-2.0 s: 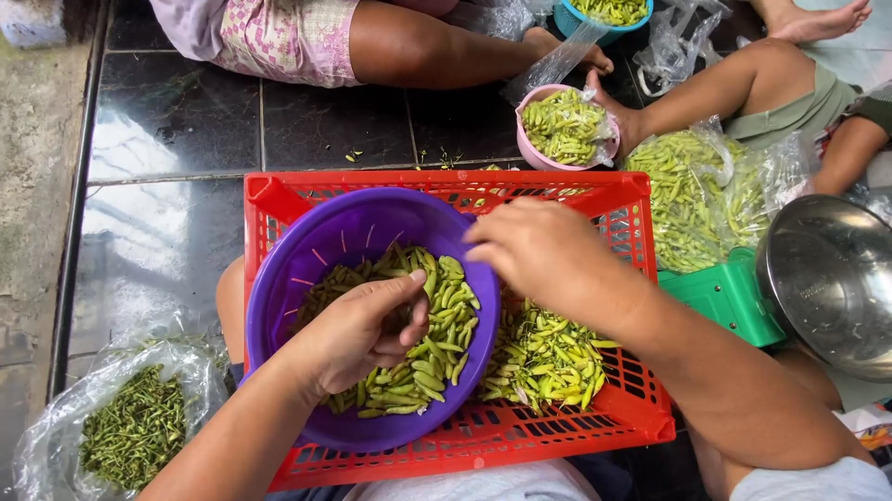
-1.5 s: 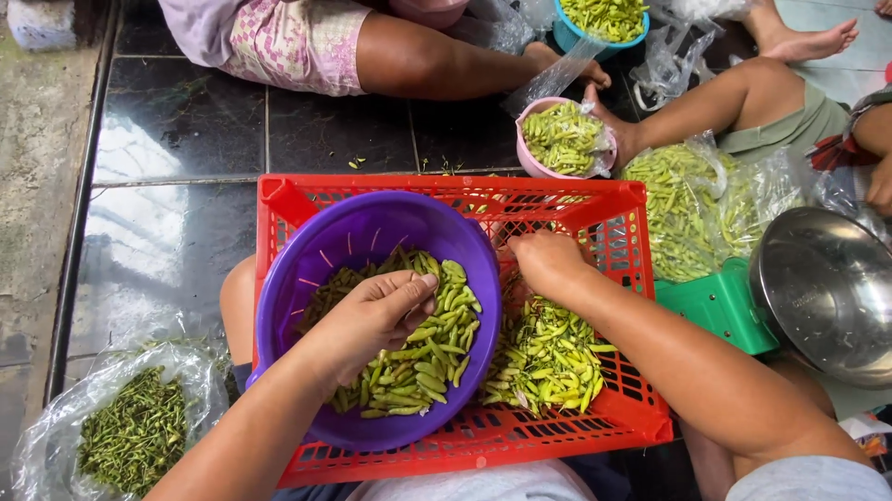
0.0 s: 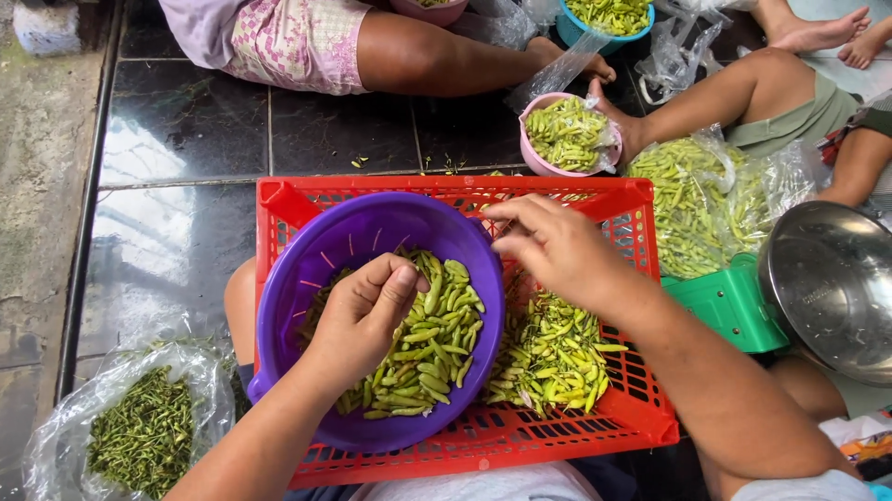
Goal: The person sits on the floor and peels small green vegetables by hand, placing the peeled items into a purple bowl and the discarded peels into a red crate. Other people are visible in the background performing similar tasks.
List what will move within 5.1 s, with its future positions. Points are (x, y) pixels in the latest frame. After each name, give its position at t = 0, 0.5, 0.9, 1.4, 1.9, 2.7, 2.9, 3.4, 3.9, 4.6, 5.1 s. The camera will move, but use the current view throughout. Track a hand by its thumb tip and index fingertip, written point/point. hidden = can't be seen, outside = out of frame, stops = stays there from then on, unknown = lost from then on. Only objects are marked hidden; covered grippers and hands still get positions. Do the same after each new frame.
small green chili: hidden hidden hidden hidden hidden hidden hidden (536, 271) (432, 277) (435, 266) hidden
left hand: (407, 271)/(431, 292) (416, 271)/(434, 289) (410, 276)/(432, 291) (428, 277)/(438, 304) (412, 269)/(421, 278) (373, 254)/(382, 260) (386, 264)/(393, 264) (400, 280)/(413, 272) (432, 280)/(431, 278) (413, 281)/(424, 279) (381, 285)/(391, 270)
right hand: (496, 239)/(487, 211) (546, 259)/(551, 264) (559, 273)/(552, 263) (459, 295)/(444, 285) (430, 274)/(426, 235) (549, 268)/(552, 262) (556, 260)/(558, 267) (547, 274)/(545, 265) (443, 281)/(439, 275) (442, 265)/(440, 256) (553, 271)/(556, 273)

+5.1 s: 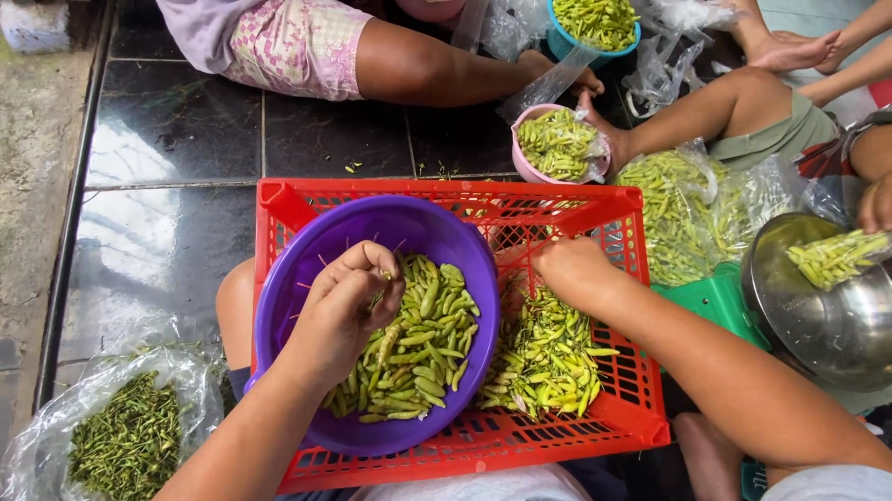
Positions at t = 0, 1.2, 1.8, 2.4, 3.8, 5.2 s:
small green chili: hidden (440, 288) (457, 251) hidden hidden hidden
left hand: (384, 285)/(394, 270) (435, 287)/(439, 291) (408, 279)/(419, 285) (407, 286)/(413, 289) (451, 308)/(461, 314) (426, 279)/(456, 287)
right hand: (548, 275)/(550, 277) (445, 291)/(448, 294) (460, 253)/(460, 239) (516, 284)/(519, 290) (455, 300)/(453, 300) (539, 259)/(534, 258)

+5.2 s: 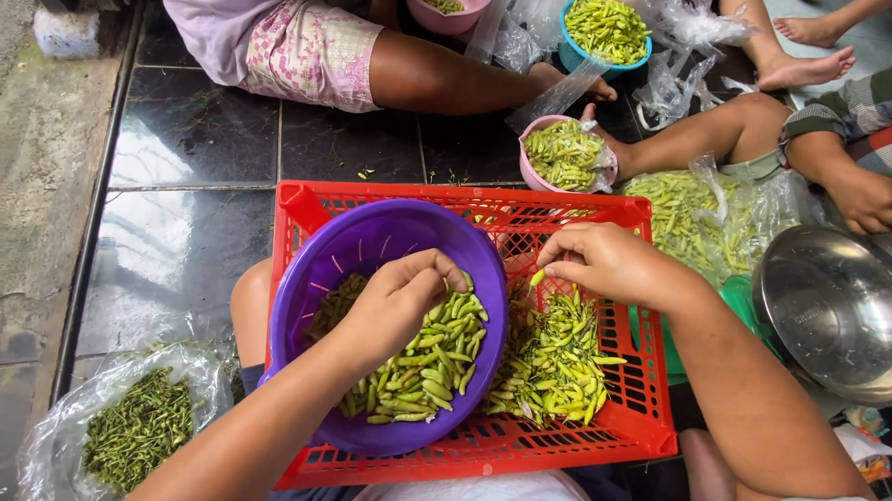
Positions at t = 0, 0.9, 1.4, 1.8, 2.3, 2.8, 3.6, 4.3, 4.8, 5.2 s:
small green chili: (537, 278) (493, 276) hidden hidden hidden hidden hidden hidden hidden hidden
small green chili: hidden hidden hidden hidden hidden hidden hidden hidden (515, 283) (492, 275)
left hand: (438, 282)/(467, 291) (482, 285)/(489, 297) (447, 264)/(459, 268) (462, 263)/(464, 284) (454, 283)/(479, 290) (481, 273)/(488, 283) (452, 260)/(467, 266) (469, 270)/(476, 276) (478, 280)/(485, 294) (489, 280)/(489, 294)
right hand: (549, 266)/(544, 266) (497, 271)/(491, 269) (524, 301)/(525, 301) (513, 303)/(518, 303) (518, 275)/(510, 261) (494, 275)/(493, 267) (503, 265)/(499, 254) (539, 306)/(542, 307) (512, 297)/(505, 291) (495, 268)/(491, 267)

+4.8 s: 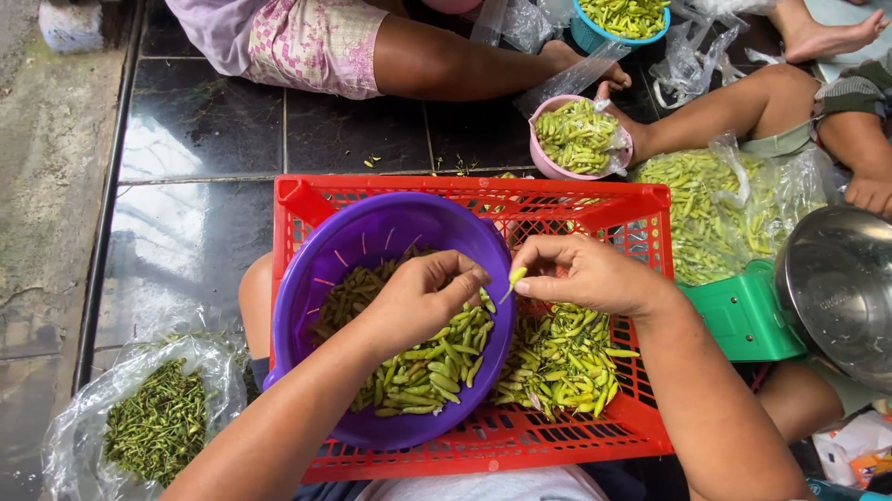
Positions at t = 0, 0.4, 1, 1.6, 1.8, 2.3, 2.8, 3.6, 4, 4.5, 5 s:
small green chili: (517, 276) (493, 268) hidden hidden hidden hidden hidden hidden hidden hidden hidden
long pale green chili: hidden hidden hidden hidden hidden hidden (546, 313) (478, 253) (498, 267) (498, 269) (486, 258)
left hand: (478, 274)/(486, 287) (490, 274)/(490, 288) (462, 254)/(467, 263) (473, 265)/(476, 273) (471, 262)/(473, 271) (474, 263)/(476, 272) (474, 269)/(482, 273) (488, 272)/(493, 278) (494, 280)/(499, 303) (486, 277)/(484, 296) (458, 258)/(477, 278)
right hand: (514, 289)/(507, 284) (497, 260)/(492, 259) (540, 283)/(546, 284) (540, 287)/(545, 292) (540, 296)/(536, 284) (507, 325)/(515, 320) (573, 320)/(576, 321) (503, 282)/(504, 280) (506, 258)/(491, 252) (507, 253)/(502, 255) (500, 260)/(489, 244)

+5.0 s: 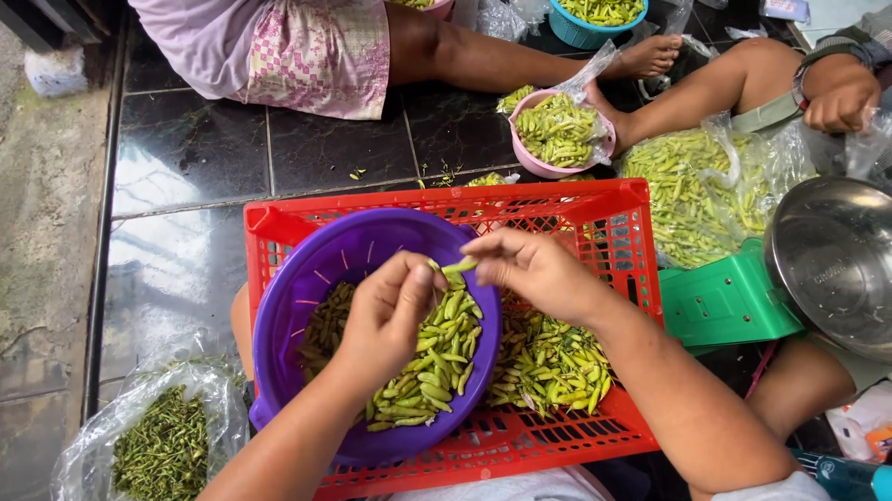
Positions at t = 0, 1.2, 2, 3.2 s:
small green chili: hidden (514, 270) (470, 278) hidden
left hand: (425, 269)/(446, 287) (422, 266)/(445, 273) (415, 265)/(435, 273) (150, 438)/(157, 427)
right hand: (472, 267)/(461, 251) (512, 270)/(504, 269) (473, 277)/(471, 269) (568, 290)/(557, 273)

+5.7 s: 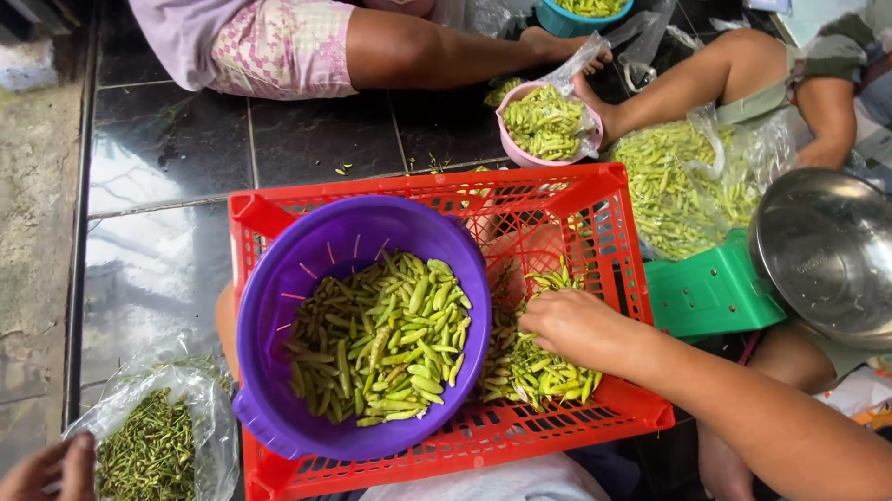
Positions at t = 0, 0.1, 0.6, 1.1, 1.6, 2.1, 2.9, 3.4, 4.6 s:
handful of green chilies: hidden hidden (483, 327) (398, 311) (366, 297) (381, 322) (373, 312) (369, 306) (391, 313)
right hand: (540, 341)/(535, 337) (541, 345)/(532, 332) (500, 330)/(480, 319) (427, 275)/(418, 252) (422, 261)/(420, 235) (415, 280)/(396, 265) (429, 270)/(415, 275) (420, 274)/(414, 248) (413, 286)/(413, 274)

